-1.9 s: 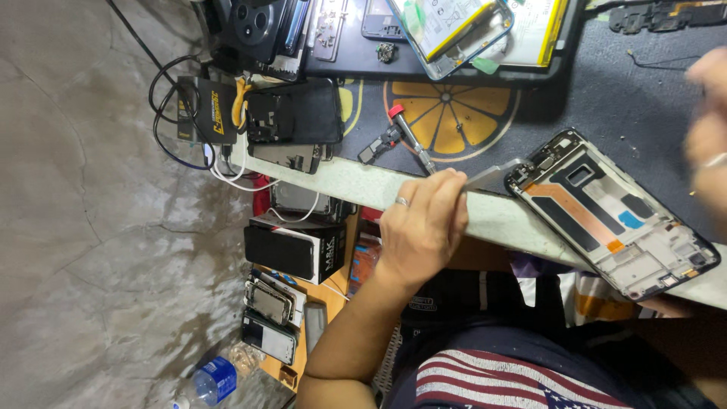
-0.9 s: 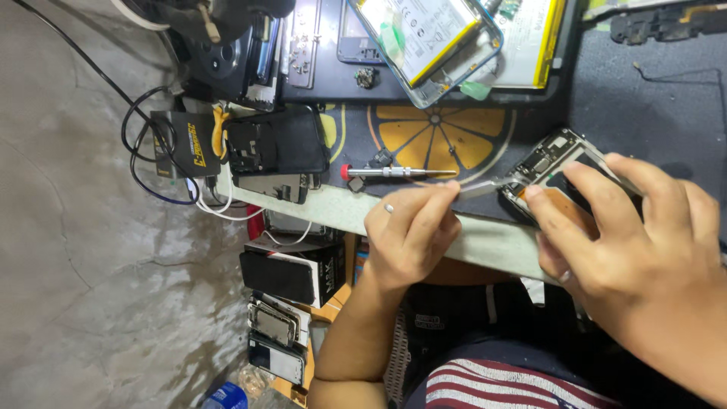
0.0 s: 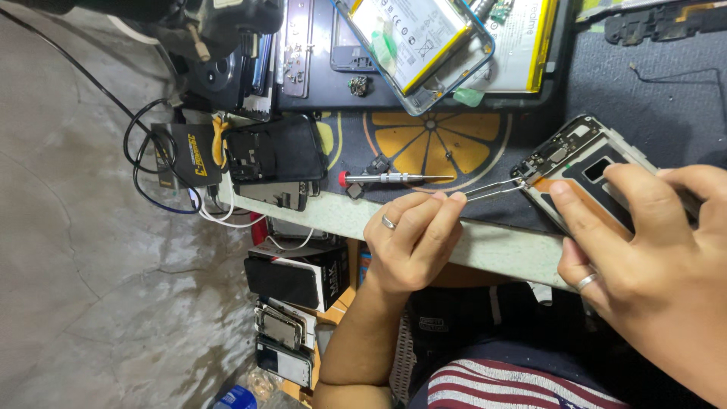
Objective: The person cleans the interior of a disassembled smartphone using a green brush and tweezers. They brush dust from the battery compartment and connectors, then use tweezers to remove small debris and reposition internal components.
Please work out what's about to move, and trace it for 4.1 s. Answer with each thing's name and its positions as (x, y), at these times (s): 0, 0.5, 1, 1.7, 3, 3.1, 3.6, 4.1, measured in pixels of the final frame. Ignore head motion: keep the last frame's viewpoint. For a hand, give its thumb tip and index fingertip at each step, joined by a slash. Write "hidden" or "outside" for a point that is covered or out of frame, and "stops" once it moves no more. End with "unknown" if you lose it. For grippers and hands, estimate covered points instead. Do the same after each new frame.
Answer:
right hand: (576, 237)/(563, 185) (574, 237)/(563, 184) (572, 238)/(562, 184) (572, 237)/(560, 185) (567, 237)/(552, 175) (567, 237)/(550, 176) (564, 237)/(547, 180) (571, 236)/(554, 187)

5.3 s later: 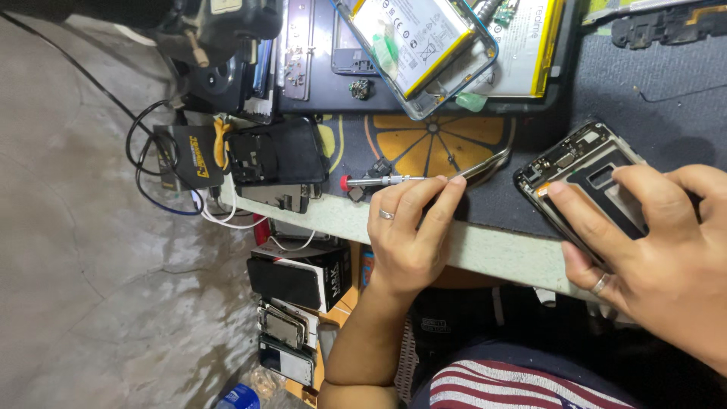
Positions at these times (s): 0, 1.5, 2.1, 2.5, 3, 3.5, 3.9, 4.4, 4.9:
disassembled smartphone frame: (608, 202) (632, 220) (609, 207) (603, 204) (605, 201) (609, 201) (612, 203) (612, 207) (606, 205)
curved metal tweezers: (469, 173) hidden (450, 189) stops
green toothbrush: hidden hidden (490, 206) (492, 203) (496, 200) (487, 208) (466, 204) (472, 219) (489, 206)
left hand: (448, 206)/(457, 177) (696, 37)/outside (467, 252)/(494, 212) (471, 257)/(501, 202) (477, 248)/(508, 201) (472, 248)/(502, 202) (462, 249)/(488, 203) (458, 249)/(484, 209) (477, 248)/(506, 205)
right hand: (576, 235)/(556, 191) (580, 249)/(565, 199) (575, 241)/(557, 190) (574, 242)/(548, 188) (570, 241)/(552, 192) (572, 238)/(555, 189) (575, 235)/(558, 188) (574, 234)/(557, 188) (576, 247)/(554, 191)

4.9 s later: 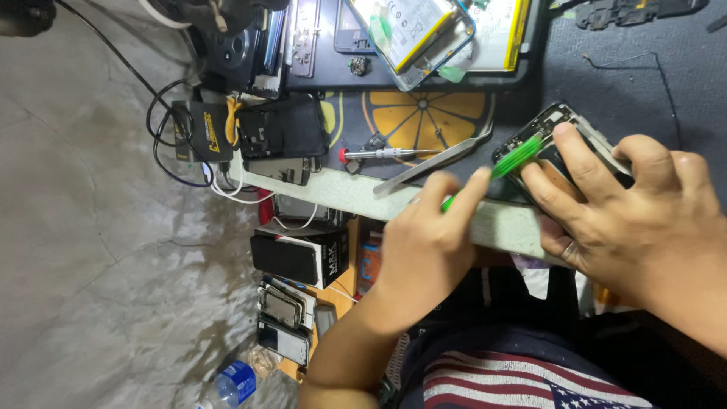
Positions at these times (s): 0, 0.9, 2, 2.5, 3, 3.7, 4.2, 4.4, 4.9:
green toothbrush: (477, 184) (453, 201) (475, 194) (708, 25) (616, 67) stops
left hand: (461, 214)/(486, 171) (437, 235)/(458, 194) (460, 225)/(486, 181) (666, 53)/outside (491, 205)/(505, 186) (500, 202)/(511, 169) (505, 194)/(512, 163) stops
right hand: (553, 220)/(533, 164) (551, 213)/(538, 164) (554, 214)/(543, 164) (560, 216)/(559, 173) (555, 215)/(536, 163) (554, 215)/(541, 168) (557, 221)/(538, 174) stops

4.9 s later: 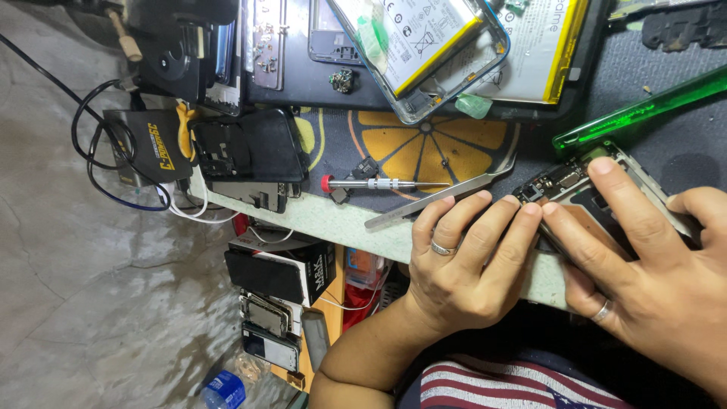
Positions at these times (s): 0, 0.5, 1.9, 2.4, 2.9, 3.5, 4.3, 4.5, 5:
disassembled smartphone frame: (613, 222) (615, 222) (618, 224) (623, 225) (615, 223) (629, 224) (634, 235) (631, 234) (641, 225)
left hand: (528, 237)/(534, 202) (527, 240)/(535, 202) (528, 258)/(536, 215) (533, 250)/(536, 207) (531, 243)/(547, 196) (530, 243)/(542, 211) (530, 235)/(550, 202) (540, 244)/(548, 196) (528, 228)/(546, 205)
right hand: (569, 259)/(553, 206) (568, 260)/(557, 207) (571, 256)/(560, 207) (562, 250)/(558, 198) (565, 248)/(578, 201) (575, 247)/(565, 197) (573, 244)/(580, 198) (572, 243)/(580, 196) (568, 233)/(569, 187)

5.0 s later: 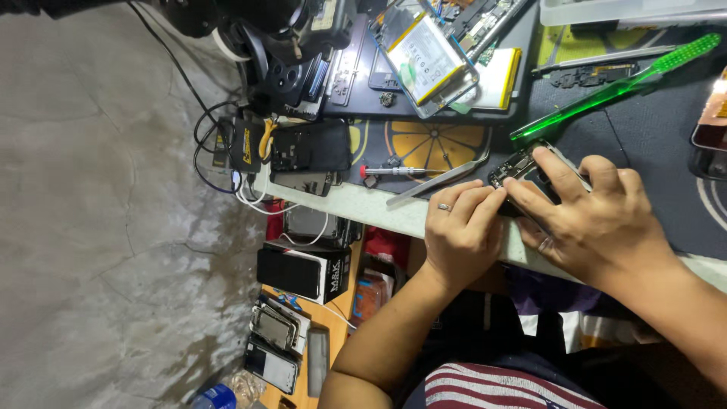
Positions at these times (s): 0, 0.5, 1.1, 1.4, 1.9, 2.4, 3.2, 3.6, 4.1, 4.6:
small black speaker module: (384, 168) (384, 168) hidden hidden hidden (355, 139) (482, 202) (506, 177) (512, 172) (509, 169)
left hand: (494, 211)/(502, 187) (505, 211)/(507, 193) (386, 173)/(390, 155) (394, 162)/(386, 158) (398, 161)/(387, 155) (380, 122)/(371, 116) (480, 220)/(475, 209) (500, 203)/(491, 192) (505, 201)/(498, 188) (505, 196)/(497, 183)
right hand: (523, 218)/(517, 180) (527, 232)/(516, 183) (527, 216)/(513, 178) (532, 222)/(503, 184) (533, 219)/(505, 182) (537, 220)/(508, 180) (543, 233)/(525, 192) (532, 229)/(520, 198) (539, 223)/(530, 200) (554, 226)/(514, 174)

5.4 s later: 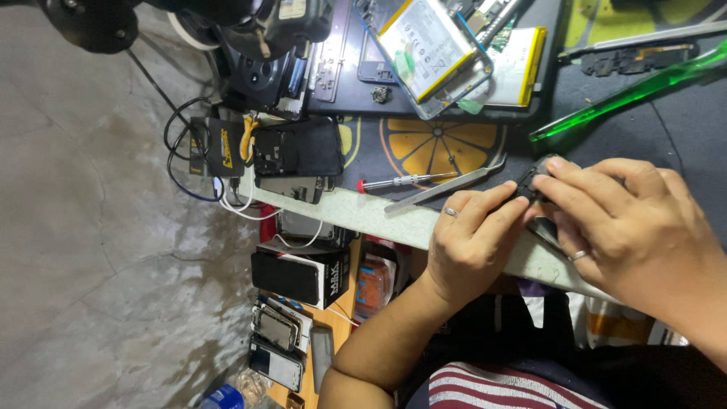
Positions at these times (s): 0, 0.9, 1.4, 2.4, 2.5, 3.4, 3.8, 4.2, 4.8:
disassembled smartphone frame: (596, 222) (594, 224) (593, 226) (583, 269) (588, 270) (578, 270) (588, 267) (602, 282) (593, 215)
small black speaker module: (535, 180) (538, 182) (537, 184) (566, 205) (570, 206) (561, 210) (563, 213) (565, 222) (479, 191)
left hand: (526, 211)/(523, 196) (513, 200)/(514, 175) (517, 209)/(514, 186) (527, 215)/(535, 212) (532, 215)/(538, 215) (539, 218)/(536, 219) (538, 226)/(538, 218) (557, 231)/(549, 239) (474, 222)/(474, 210)
right hand: (560, 221)/(542, 178) (571, 241)/(533, 191) (562, 234)/(532, 192) (601, 200)/(591, 196) (597, 200)/(592, 198) (600, 207)/(576, 206) (597, 213)/(584, 208) (590, 217)/(578, 215) (654, 221)/(615, 165)

